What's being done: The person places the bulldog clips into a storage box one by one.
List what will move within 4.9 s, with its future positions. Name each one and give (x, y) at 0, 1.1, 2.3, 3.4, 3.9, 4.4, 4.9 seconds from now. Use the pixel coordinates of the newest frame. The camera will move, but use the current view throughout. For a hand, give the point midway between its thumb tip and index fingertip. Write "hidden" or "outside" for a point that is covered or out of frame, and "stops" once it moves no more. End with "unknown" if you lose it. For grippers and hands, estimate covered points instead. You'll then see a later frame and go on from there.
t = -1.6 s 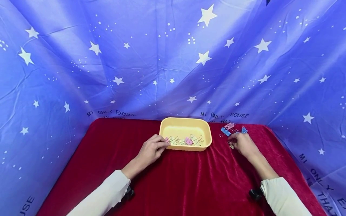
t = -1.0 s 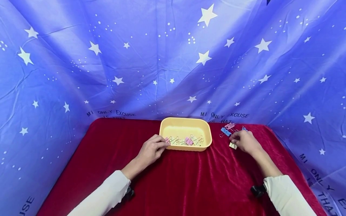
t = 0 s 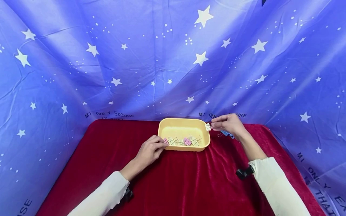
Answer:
yellow bulldog clip: (208, 127) (198, 136) stops
blue bulldog clip: (231, 136) (231, 136) (231, 136) (234, 137) (231, 135) (222, 127) (206, 125)
right hand: (217, 123) (210, 125) (244, 131) (246, 136) (243, 132) (233, 124) (218, 120)

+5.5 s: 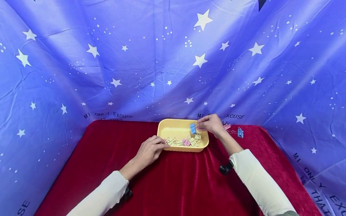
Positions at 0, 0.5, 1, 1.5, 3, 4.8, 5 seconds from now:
blue bulldog clip: (241, 133) (241, 133) (241, 133) hidden (240, 134) (235, 129) (230, 127)
right hand: (202, 124) (199, 125) (208, 124) (227, 122) (243, 127) (250, 127) (246, 125)

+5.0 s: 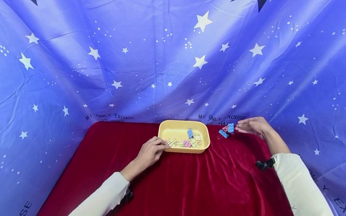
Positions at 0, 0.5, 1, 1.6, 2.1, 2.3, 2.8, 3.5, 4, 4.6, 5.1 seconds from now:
blue bulldog clip: (231, 128) (213, 124) (197, 126) (187, 131) (179, 133) stops
blue bulldog clip: (223, 134) (223, 134) (223, 134) (223, 134) (223, 134) (223, 134) (223, 134) (222, 133) (221, 133) (220, 132) (218, 125)
right hand: (247, 126) (226, 121) (208, 121) (195, 127) (196, 128) (201, 126) (223, 123) (228, 131) (227, 132) (231, 131) (228, 123)

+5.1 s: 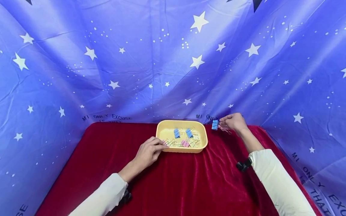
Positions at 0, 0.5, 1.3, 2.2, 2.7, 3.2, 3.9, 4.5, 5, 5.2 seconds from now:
blue bulldog clip: (215, 125) (200, 124) (189, 132) stops
pink bulldog clip: (223, 128) (223, 128) (223, 128) (223, 128) (223, 128) (224, 128) (219, 125) (202, 121) (185, 125) (181, 128)
right hand: (225, 123) (209, 122) (197, 129) (222, 122) unknown

